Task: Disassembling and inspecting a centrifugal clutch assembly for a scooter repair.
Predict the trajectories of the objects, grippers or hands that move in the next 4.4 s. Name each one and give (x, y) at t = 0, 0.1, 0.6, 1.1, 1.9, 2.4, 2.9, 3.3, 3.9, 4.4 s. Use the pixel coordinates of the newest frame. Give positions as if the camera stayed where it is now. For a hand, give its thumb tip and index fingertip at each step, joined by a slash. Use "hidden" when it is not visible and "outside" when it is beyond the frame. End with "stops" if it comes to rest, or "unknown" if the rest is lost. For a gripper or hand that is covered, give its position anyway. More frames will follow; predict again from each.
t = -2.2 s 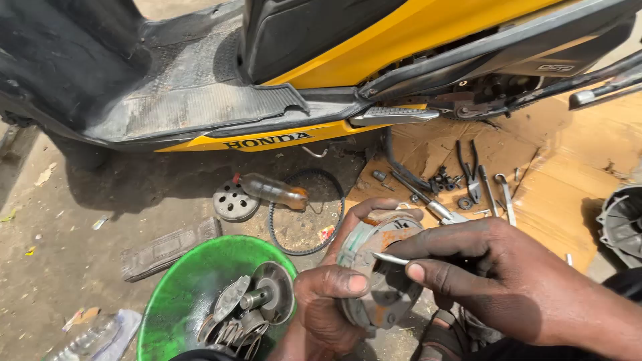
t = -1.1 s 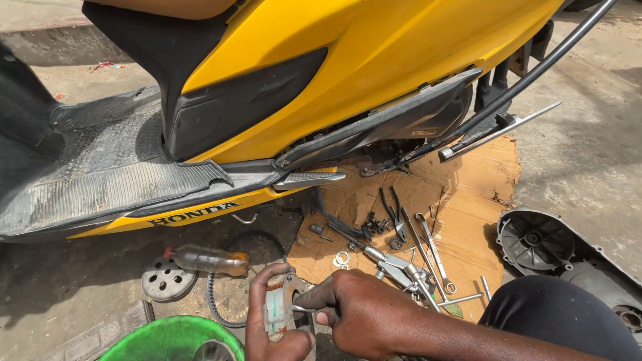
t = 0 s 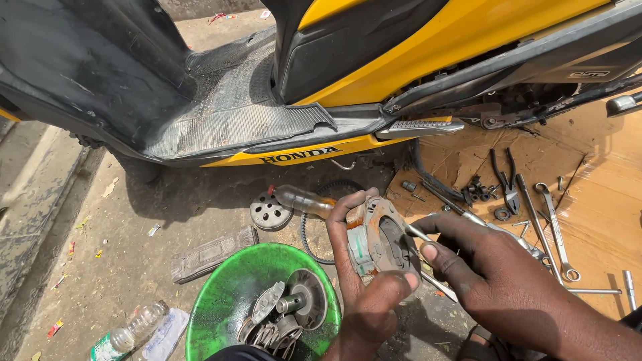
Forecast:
rusty centrifugal clutch assembly: (386, 244) (387, 246) (410, 258) (397, 253) (366, 250) (368, 254) (348, 245) (341, 240) (336, 236) (335, 223)
green-handled screwdriver: (423, 236) (445, 234) (484, 243) (448, 208) (425, 293) (442, 299) (401, 290) (396, 282) (390, 272) (390, 265)
left hand: (401, 282)/(364, 194) (400, 287)/(363, 190) (348, 230)/(389, 186) (311, 214)/(396, 197) (321, 230)/(375, 202) (337, 236)/(385, 200) (339, 259)/(362, 190) (329, 245)/(344, 187) (336, 242)/(323, 185) (307, 230)/(323, 175)
right hand: (420, 256)/(409, 245) (415, 241)/(431, 234) (425, 244)/(433, 242) (439, 245)/(440, 213) (460, 302)/(437, 284) (467, 292)/(464, 276) (437, 344)/(408, 295) (463, 328)/(412, 280) (431, 305)/(397, 267) (404, 283)/(385, 263)

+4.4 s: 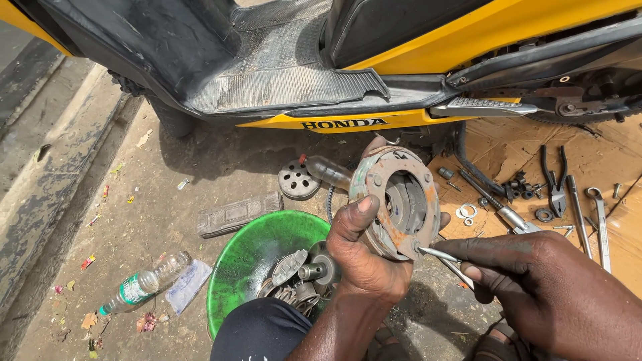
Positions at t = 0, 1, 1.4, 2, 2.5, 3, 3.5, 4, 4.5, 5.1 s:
rusty centrifugal clutch assembly: (397, 203) (408, 205) (392, 201) (406, 207) (430, 215) (418, 202) (396, 202) (362, 188) (314, 194) (316, 197)
green-handled screwdriver: (446, 257) (434, 253) (613, 334) (460, 249) (454, 265) outside (641, 296) (502, 194) (448, 235) (415, 299)
left hand: (370, 207)/(383, 146) (412, 216)/(405, 143) (399, 211)/(373, 141) (365, 211)/(388, 147) (416, 243)/(428, 141) (449, 248)/(413, 135) (385, 211)/(375, 137) (318, 187)/(340, 136) (265, 196)/(294, 152) (264, 190)/(295, 157)
right hand: (463, 279)/(438, 254) (500, 321)/(456, 272) (479, 304)/(439, 230) (475, 264)/(446, 234) (478, 276)/(446, 255) (503, 322)/(460, 257) (505, 276)/(448, 236) (504, 204)/(507, 196) (443, 249)/(444, 238) (396, 305)/(393, 304)

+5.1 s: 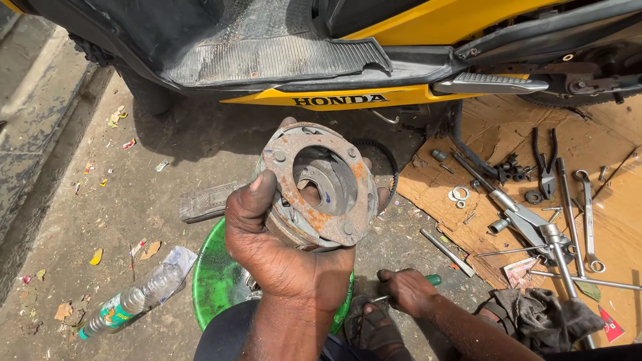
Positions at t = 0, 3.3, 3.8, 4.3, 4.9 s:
rusty centrifugal clutch assembly: (318, 186) hidden hidden hidden (273, 182)
green-handled screwdriver: (411, 288) (485, 204) (483, 237) (447, 239) (471, 266)
tapered steel punch: (446, 253) (446, 253) (446, 253) (430, 235) (422, 272)
right hand: (391, 295)/(388, 293) (462, 189)/(476, 198) (463, 215)/(470, 219) (437, 246)/(444, 238) (442, 247)/(446, 247)

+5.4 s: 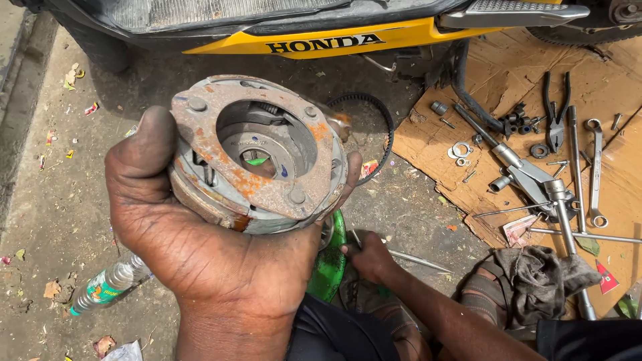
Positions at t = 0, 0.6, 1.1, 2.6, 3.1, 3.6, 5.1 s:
rusty centrifugal clutch assembly: (258, 153) (251, 181) (207, 193) (469, 155) outside (450, 178) (473, 315)
green-handled screwdriver: (369, 263) (339, 250) (359, 224) outside hidden hidden (558, 309)
left hand: (158, 115)/(215, 80) (204, 108)/(271, 60) (34, 173)/(135, 106) (380, 90)/(442, 69) (635, 139)/(635, 133) (358, 142)/(458, 91) (404, 265)/(492, 233)
right hand: (339, 249)/(341, 246) (329, 253)/(331, 252) (350, 237)/(350, 227) (630, 211)/outside outside/(636, 166) unknown

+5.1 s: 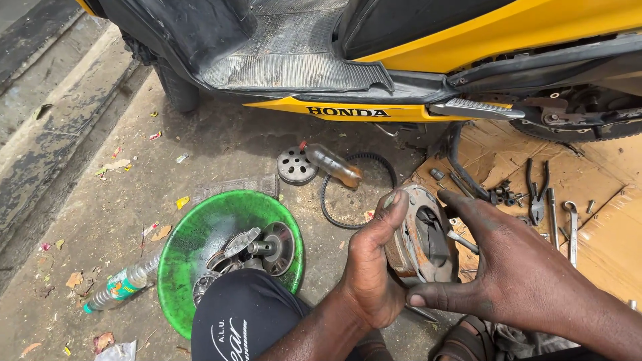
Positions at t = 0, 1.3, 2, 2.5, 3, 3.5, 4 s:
rusty centrifugal clutch assembly: (421, 236) (376, 214) (361, 201) (399, 173) (398, 159) (395, 161) (401, 171)
green-handled screwdriver: (466, 244) (511, 256) (461, 305) (490, 267) (455, 247) (444, 242) (534, 253)
left hand: (388, 191)/(431, 193) (315, 175)/(363, 168) (346, 201)/(329, 145) (379, 169)/(362, 117) (393, 149)/(368, 117) (380, 149)/(363, 114) (337, 144)/(400, 121)
right hand: (414, 301)/(449, 187) (514, 292)/(507, 264) (494, 330)/(470, 302) (507, 282)/(495, 263) (460, 273)/(453, 245) (464, 286)/(457, 240) (558, 292)/(536, 259)

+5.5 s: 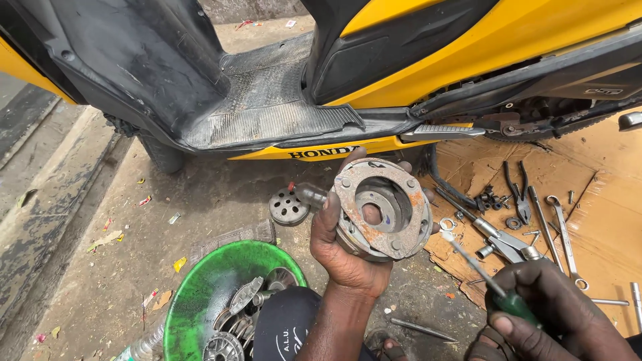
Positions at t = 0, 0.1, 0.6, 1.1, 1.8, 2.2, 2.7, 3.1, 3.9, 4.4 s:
rusty centrifugal clutch assembly: (381, 210) (390, 211) (415, 220) (419, 237) (386, 226) (388, 226) (348, 207) (335, 203) (341, 205) (384, 220)
green-handled screwdriver: (497, 291) (520, 269) (500, 174) (446, 150) (488, 330) (495, 318) (421, 292) (422, 268) (453, 308) (473, 231)
left hand: (325, 196)/(367, 154) (331, 196)/(368, 157) (327, 199)/(394, 162) (356, 196)/(432, 192) (324, 205)/(381, 165) (334, 209)/(385, 162) (301, 196)/(339, 161) (287, 198)/(328, 158) (293, 199)/(334, 158) (333, 202)/(387, 162)
right hand: (492, 319)/(493, 284) (472, 292)/(489, 258) (446, 224)/(481, 161) (428, 208)/(438, 172) (506, 344)/(493, 321) (520, 328)/(494, 311) (427, 316)/(421, 276) (430, 289)/(420, 263) (464, 311)/(451, 302) (529, 235)/(519, 231)

